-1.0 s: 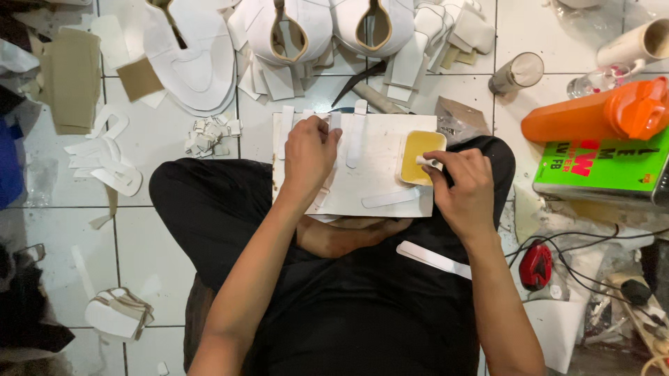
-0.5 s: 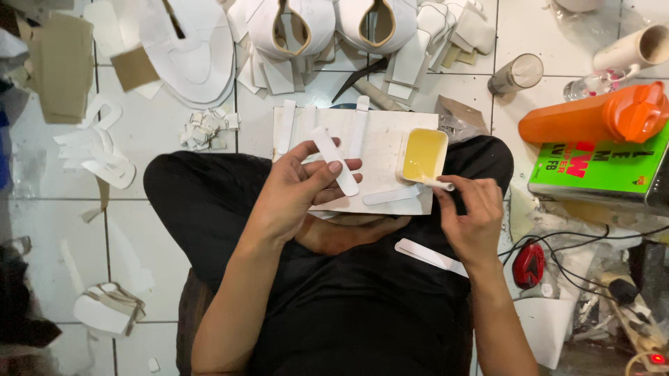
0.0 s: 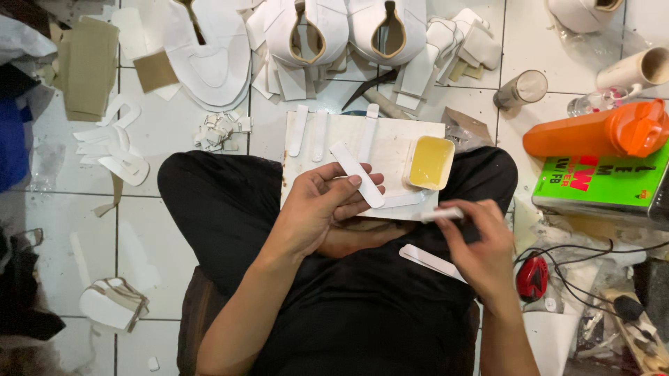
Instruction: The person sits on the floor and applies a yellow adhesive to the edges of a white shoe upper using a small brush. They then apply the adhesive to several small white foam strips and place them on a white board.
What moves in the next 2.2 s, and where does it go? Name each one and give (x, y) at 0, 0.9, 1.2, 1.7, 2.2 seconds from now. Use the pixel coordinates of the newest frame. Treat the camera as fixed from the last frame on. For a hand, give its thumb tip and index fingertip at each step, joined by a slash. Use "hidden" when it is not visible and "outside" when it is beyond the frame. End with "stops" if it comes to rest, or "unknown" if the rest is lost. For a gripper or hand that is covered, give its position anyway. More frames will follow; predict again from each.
white foam strip: (358, 174) (377, 201) (378, 201) (361, 192) (344, 129)
small white-handled glue brush: (441, 214) (415, 240) (417, 236) (419, 254) (467, 262)
left hand: (362, 185)/(371, 176) (385, 216)/(393, 212) (384, 215)/(395, 206) (363, 199)/(363, 178) (339, 136)/(343, 106)
right hand: (447, 220)/(452, 213) (421, 243)/(410, 236) (432, 242)/(411, 234) (433, 259)/(416, 249) (466, 270)/(472, 260)

